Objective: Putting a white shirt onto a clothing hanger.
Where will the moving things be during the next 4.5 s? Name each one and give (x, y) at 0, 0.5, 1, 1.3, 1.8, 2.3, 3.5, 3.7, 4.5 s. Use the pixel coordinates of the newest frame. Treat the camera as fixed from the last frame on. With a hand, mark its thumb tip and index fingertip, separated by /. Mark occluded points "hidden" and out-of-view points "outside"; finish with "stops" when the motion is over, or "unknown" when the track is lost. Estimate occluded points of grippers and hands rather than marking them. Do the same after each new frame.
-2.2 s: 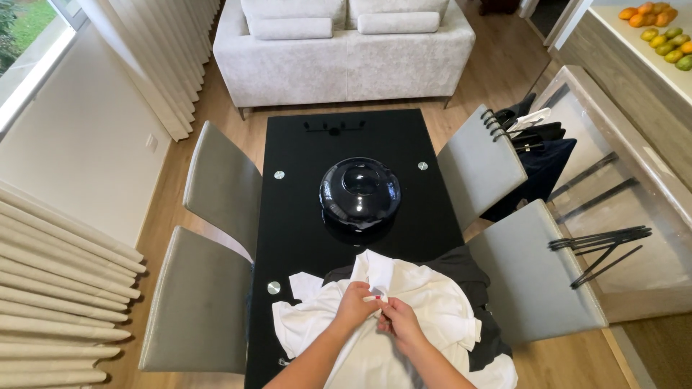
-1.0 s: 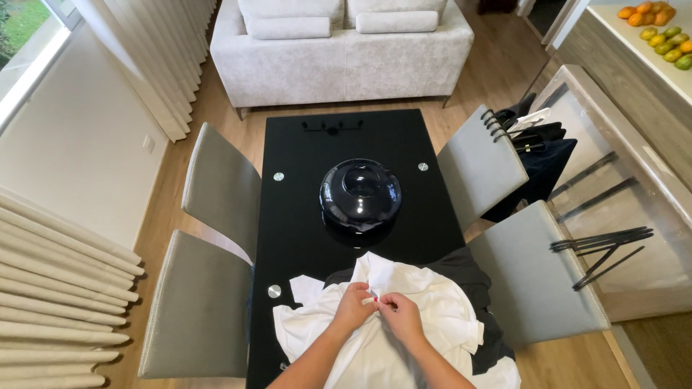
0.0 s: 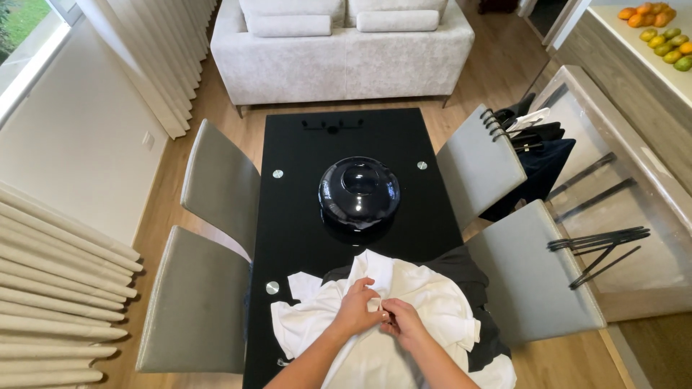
right hand: (383, 302)/(381, 308) (379, 306)/(383, 306) (378, 308)/(380, 302) (379, 316)/(379, 299) (382, 303)/(387, 304) (385, 309)/(390, 303) (378, 307)/(378, 303) (379, 305)/(381, 300) (388, 312)/(382, 306)

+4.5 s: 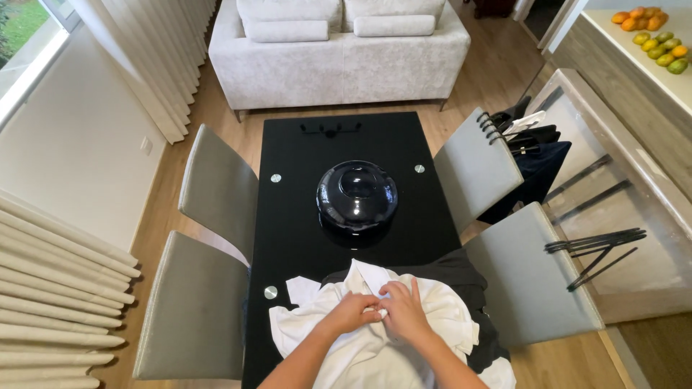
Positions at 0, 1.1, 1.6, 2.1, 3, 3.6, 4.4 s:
left hand: (380, 319)/(381, 311) (379, 310)/(375, 306) (381, 309)/(377, 298) (348, 321)/(352, 308) (355, 272)/(357, 277) (358, 286)/(358, 289) (370, 294)/(366, 293)
right hand: (386, 314)/(380, 308) (384, 301)/(376, 306) (381, 304)/(381, 304) (392, 319)/(393, 310) (400, 284)/(402, 281) (393, 291)/(389, 292) (374, 294)/(378, 302)

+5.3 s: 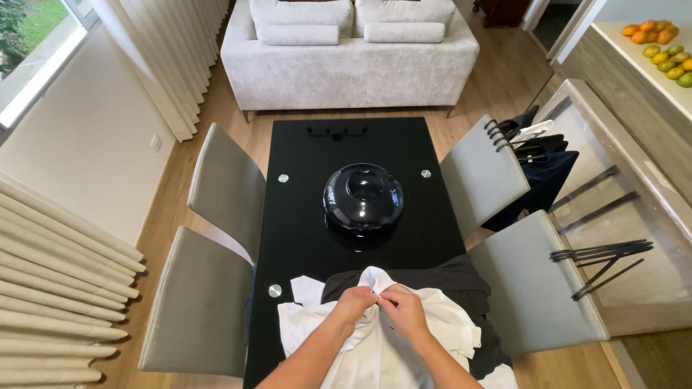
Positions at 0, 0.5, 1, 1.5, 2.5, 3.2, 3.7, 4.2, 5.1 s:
left hand: (376, 297)/(376, 296) (379, 299)/(376, 297) (381, 301)/(375, 298) (380, 309)/(375, 306) (373, 310)/(372, 309) (379, 320)/(377, 314) (376, 318)/(373, 312) (378, 319)/(374, 316) (378, 305)/(372, 303)
right hand: (380, 298)/(381, 296) (383, 294)/(381, 302) (384, 300)/(384, 302) (383, 300)/(384, 308) (379, 313)/(384, 315) (386, 315)/(381, 317) (380, 316)/(382, 322) (381, 316)/(383, 322) (383, 305)/(389, 302)

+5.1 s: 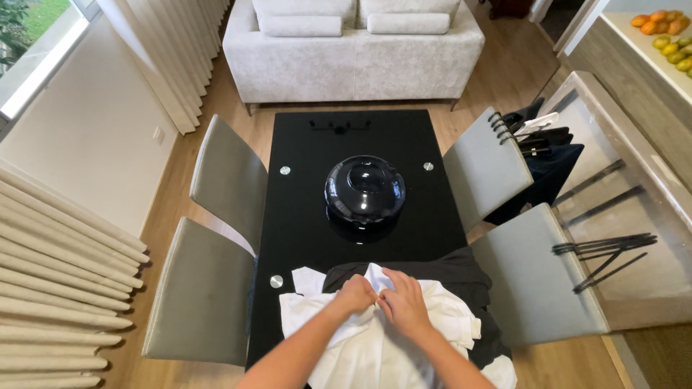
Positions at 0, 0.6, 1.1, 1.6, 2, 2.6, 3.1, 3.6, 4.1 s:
white collared shirt: (379, 333) (382, 338) (380, 340) (371, 341) (366, 340) (356, 344) (363, 342) (369, 342) (371, 349)
left hand: (376, 298)/(370, 296) (378, 305)/(378, 300) (371, 302)/(369, 299) (369, 303)/(367, 298) (366, 292)/(364, 291) (370, 306)/(366, 302) (372, 313)/(366, 304) (368, 298)/(367, 296) (369, 302)/(370, 308)
right hand: (380, 298)/(387, 295) (378, 294)/(376, 286) (375, 302)/(378, 291) (375, 302)/(371, 299) (378, 292)/(373, 293) (377, 300)/(368, 299) (371, 309)/(381, 303) (371, 297)/(374, 293) (374, 308)/(371, 305)

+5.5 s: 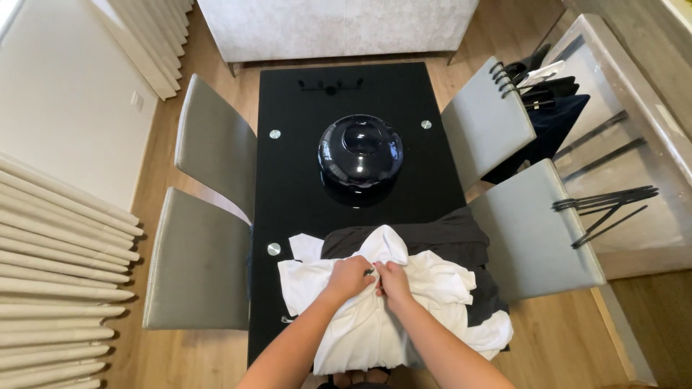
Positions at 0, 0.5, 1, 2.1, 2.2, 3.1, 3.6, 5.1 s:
white collared shirt: (376, 305) (376, 300) (377, 297) (367, 322) stops
left hand: (373, 278)/(368, 269) (373, 267)/(369, 263) (376, 263)/(373, 261) (358, 252)/(354, 243) (364, 253)/(362, 246) (367, 223)/(367, 223) (348, 209)/(345, 207) (315, 204)/(300, 171)
right hand: (376, 261)/(375, 271) (377, 265)/(386, 270) (378, 266)/(377, 267) (430, 249)/(429, 251) (427, 241)/(426, 241) (422, 229)/(422, 229) (410, 220)/(412, 214) (448, 183)/(447, 174)

